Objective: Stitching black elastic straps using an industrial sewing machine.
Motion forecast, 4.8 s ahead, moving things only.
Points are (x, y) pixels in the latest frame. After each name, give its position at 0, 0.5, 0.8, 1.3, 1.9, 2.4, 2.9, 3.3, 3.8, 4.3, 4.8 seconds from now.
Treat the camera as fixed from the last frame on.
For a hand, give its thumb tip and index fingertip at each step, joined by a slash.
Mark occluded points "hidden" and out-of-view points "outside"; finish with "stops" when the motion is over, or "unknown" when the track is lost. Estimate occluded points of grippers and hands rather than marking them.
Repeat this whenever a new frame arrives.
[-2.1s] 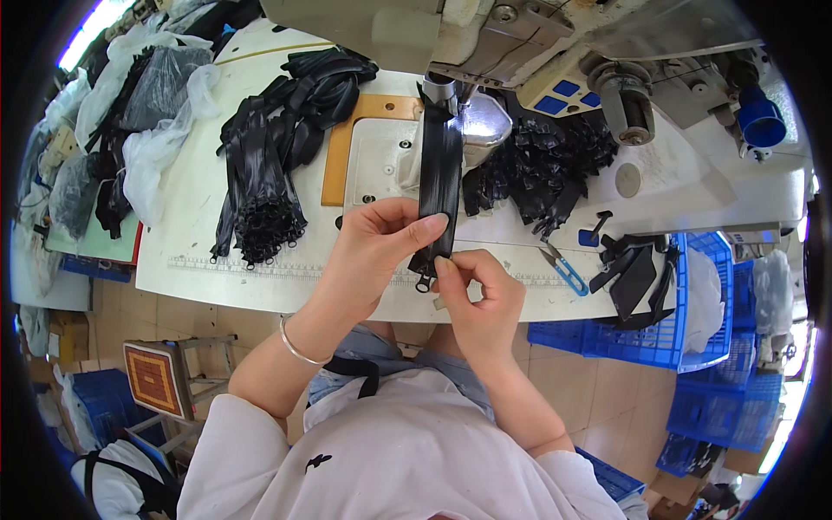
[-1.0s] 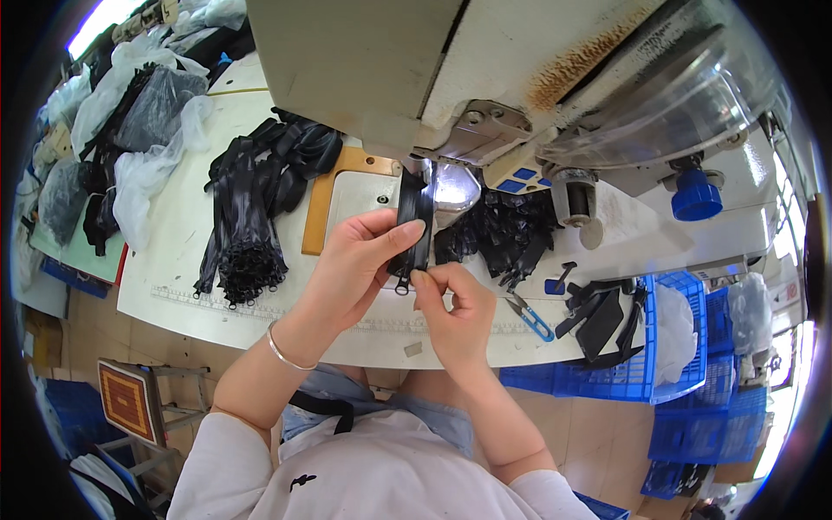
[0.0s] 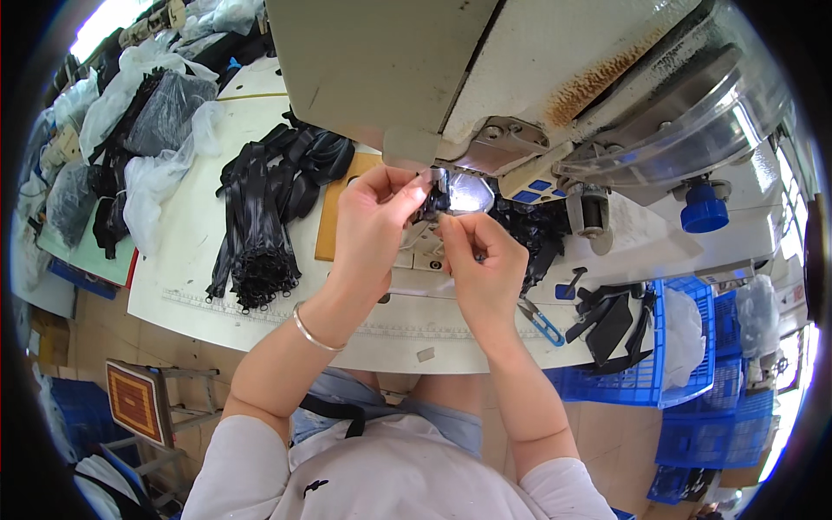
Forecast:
black zipper strap: (435, 192) (423, 193) (354, 159) (387, 286) (399, 310) (394, 305) (324, 192) hidden hidden hidden hidden
blue thread snips: (543, 324) (536, 318) (533, 316) (544, 338) (459, 347) (463, 340) (551, 324) stops
bundle of black zipper straps: (256, 231) (256, 231) (256, 231) (256, 231) (256, 231) (256, 231) (256, 231) (256, 231) (256, 231) (260, 230) (265, 270)
left hand: (426, 184)/(425, 185) (421, 166)/(421, 171) (356, 167)/(363, 169) (408, 302)/(415, 299) (429, 332)/(431, 326) (428, 328)/(432, 320) (302, 248)/(295, 229) (255, 228)/(250, 220) (326, 293)/(322, 286) (240, 258)/(231, 245) (238, 298)/(257, 246)
right hand: (444, 224)/(444, 236) (508, 294)/(501, 290) (522, 313)/(525, 298) (549, 345)/(542, 338) (448, 359)/(441, 345) (458, 351)/(444, 341) (549, 335)/(559, 314) (519, 256)/(525, 237) (508, 183)/(513, 169) (287, 309)/(290, 237) (296, 329)/(279, 286)

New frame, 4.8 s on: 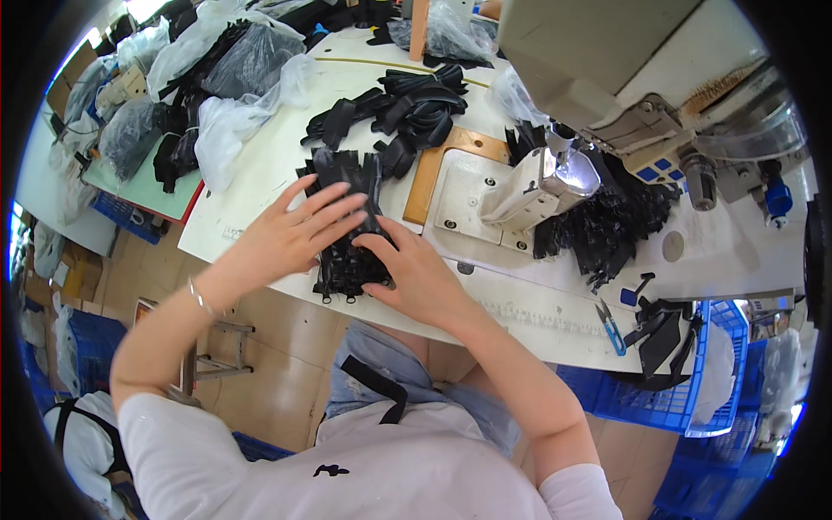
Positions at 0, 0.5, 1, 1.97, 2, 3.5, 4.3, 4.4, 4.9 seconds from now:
bundle of black zipper straps: (348, 224) (403, 281) (406, 317) (476, 371) (473, 372) (500, 354) (455, 334) (456, 333) (471, 346)
white rubber band: hidden hidden hidden hidden hidden (595, 335) (521, 323) (510, 324) (527, 331)
left hand: (312, 249)/(348, 196) (418, 321)/(432, 248) (393, 330)/(430, 293) (493, 369)/(502, 354) (494, 371)/(503, 358) (518, 363)/(529, 326) (472, 326)/(492, 314) (474, 327)/(489, 314) (487, 354)/(508, 324)
right hand: (371, 288)/(363, 240) (484, 346)/(500, 309) (469, 374)/(470, 355) (510, 323)/(513, 282) (510, 326)/(515, 285) (575, 332)/(575, 329) (560, 310)/(543, 313) (525, 326)/(513, 328) (532, 309)/(509, 283)

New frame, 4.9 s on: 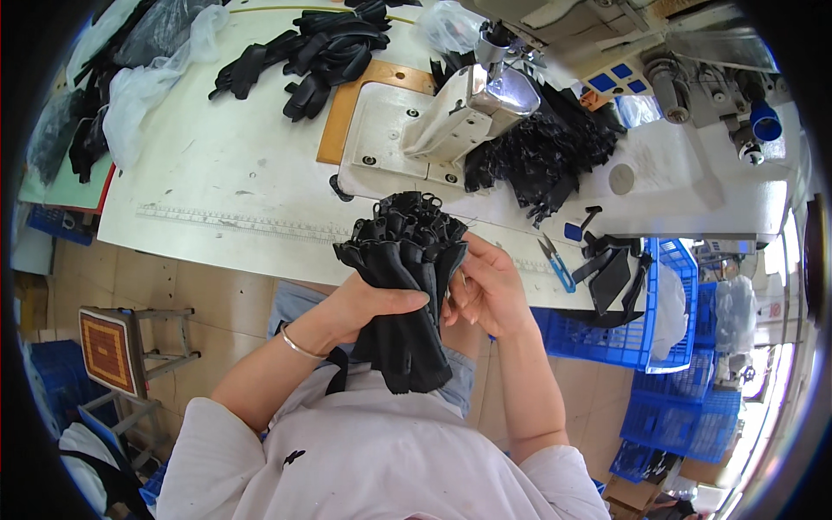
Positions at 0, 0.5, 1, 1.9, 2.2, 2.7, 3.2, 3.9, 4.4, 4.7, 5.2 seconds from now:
bundle of black zipper straps: (404, 294) (454, 268) (432, 281) (355, 240) (183, 152) (128, 137) stops
bundle of black strips: (248, 66) (248, 66) (248, 66) (248, 66) (248, 66) (248, 66) (247, 71) (381, 117) (438, 170) (439, 178) (447, 222)
white rubber band: (454, 269) (467, 270) (490, 255) (373, 197) (186, 109) hidden hidden (142, 105) stops
white rubber band: hidden hidden hidden hidden hidden hidden hidden hidden hidden (448, 192) (450, 228)
left hand: (424, 302)/(445, 266) (445, 295)/(475, 236) (472, 265)/(476, 241) (399, 216)/(373, 173) (209, 117)/(189, 79) (215, 71)/(205, 53) (257, 67)/(255, 64) (338, 108)/(390, 93) (407, 163)/(431, 158) (396, 205)/(398, 165) (434, 249)/(436, 221)
right hand: (471, 247)/(443, 220) (449, 386)/(450, 285) (562, 263)/(566, 251) (392, 326)/(389, 237) (400, 278)/(392, 238) (393, 263)/(382, 253) (386, 261)/(377, 253) (448, 213)/(446, 189) (417, 212)/(426, 166) (426, 215)/(451, 176) (452, 243)/(464, 227)

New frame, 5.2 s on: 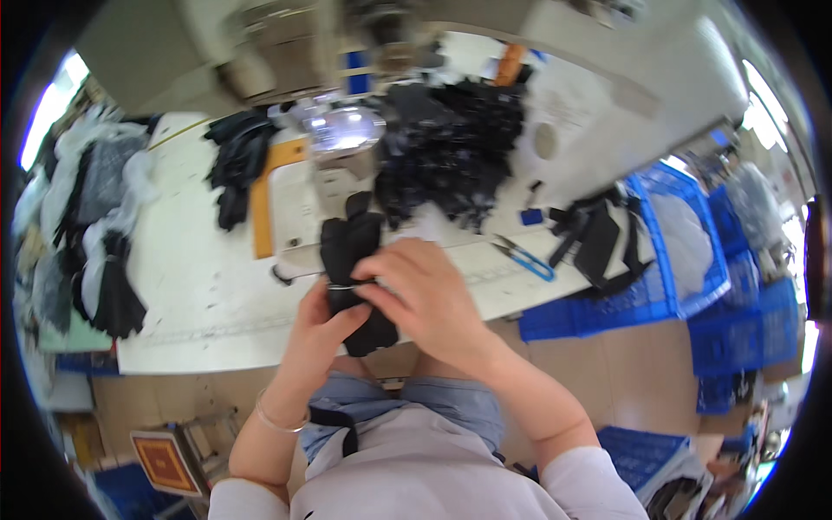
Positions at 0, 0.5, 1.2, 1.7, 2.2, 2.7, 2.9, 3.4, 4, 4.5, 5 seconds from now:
bundle of black strips: (355, 277) (379, 295) (319, 275) (333, 275) (342, 289) (343, 282) (318, 293) stops
black zipper strap: hidden hidden hidden hidden hidden (441, 244) (426, 251) (470, 255) (357, 279) (274, 236) (300, 231)
white rubber band: (345, 286) (374, 300) hidden hidden hidden (535, 234) stops
left hand: (363, 303)/(361, 275) (370, 307)/(368, 283) (324, 286)/(321, 261) (346, 274)/(295, 229) (373, 266)/(365, 240) (336, 241)/(325, 247) (426, 315)/(410, 323) (404, 276)/(393, 265) (244, 303)/(255, 294) (280, 275)/(295, 267) (320, 270)/(322, 280)
right hand: (371, 293)/(371, 275) (389, 318)/(397, 310) (530, 250)/(533, 228) (431, 174)/(418, 161) (487, 163)/(478, 165) (473, 285)/(465, 274) (448, 336)/(440, 331) (499, 338)/(495, 322) (415, 335)/(410, 335) (318, 281)/(321, 279) (347, 282)/(354, 290)

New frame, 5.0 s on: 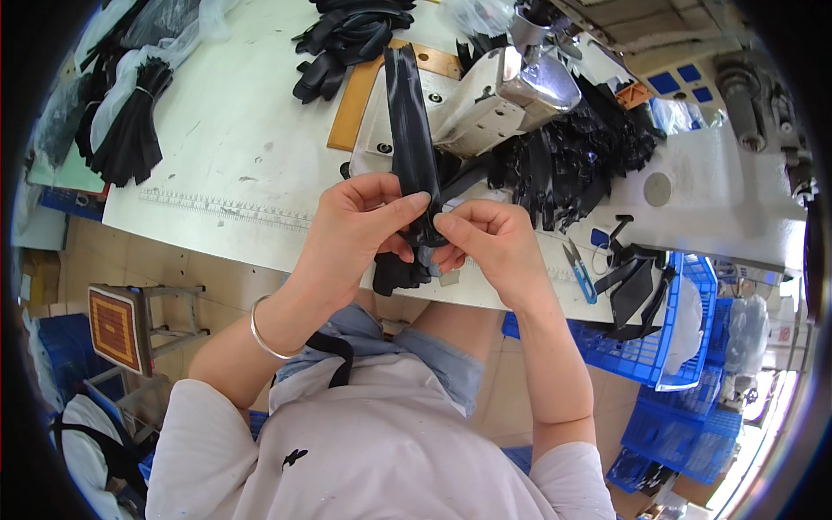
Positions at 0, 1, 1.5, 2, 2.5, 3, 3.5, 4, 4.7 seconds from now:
black zipper strap: (411, 143) (456, 116) (474, 140) (482, 149) (481, 147) (479, 137) (481, 141) (483, 137) (490, 113)
left hand: (419, 196)/(413, 207) (465, 97)/(469, 112) (483, 98)/(463, 117) (502, 90)/(473, 106) (504, 87)/(477, 105) (469, 208)/(470, 219) (478, 188)/(470, 193) (478, 172)/(483, 170) (477, 124)/(477, 126)
right hand: (438, 221)/(437, 231) (470, 229)/(469, 229) (461, 260)/(461, 261) (460, 257)/(461, 258) (455, 252)/(460, 254) (460, 232)/(464, 232) (459, 240)/(458, 244) (456, 249)/(455, 253) (474, 177)/(471, 187)

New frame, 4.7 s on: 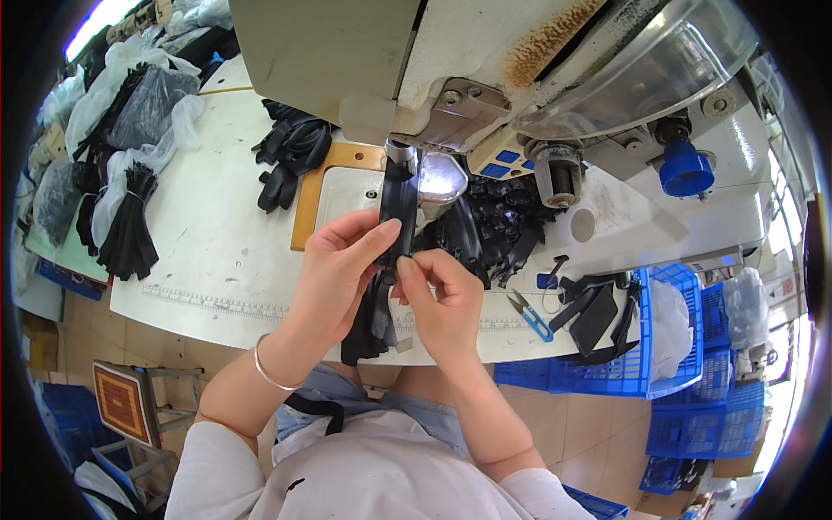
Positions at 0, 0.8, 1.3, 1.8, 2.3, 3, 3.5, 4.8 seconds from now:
black zipper strap: (399, 214) (398, 177) (394, 176) (271, 159) (216, 238) stops
black zipper strap: hidden hidden hidden hidden (540, 221) (388, 284) (412, 259) (342, 257)
left hand: (391, 225)/(394, 225) (392, 155)/(389, 158) (384, 139)/(383, 145) (272, 232)/(272, 215) (211, 262)/(205, 252) (389, 312)/(362, 323) (362, 314)/(347, 312) (370, 290)/(367, 299)
right hand: (400, 265)/(400, 272) (417, 224)/(413, 239) (478, 262)/(475, 260) (485, 279)/(496, 250) (510, 273)/(546, 244) (411, 375)/(409, 369) (429, 333)/(424, 323) (382, 320)/(381, 328)

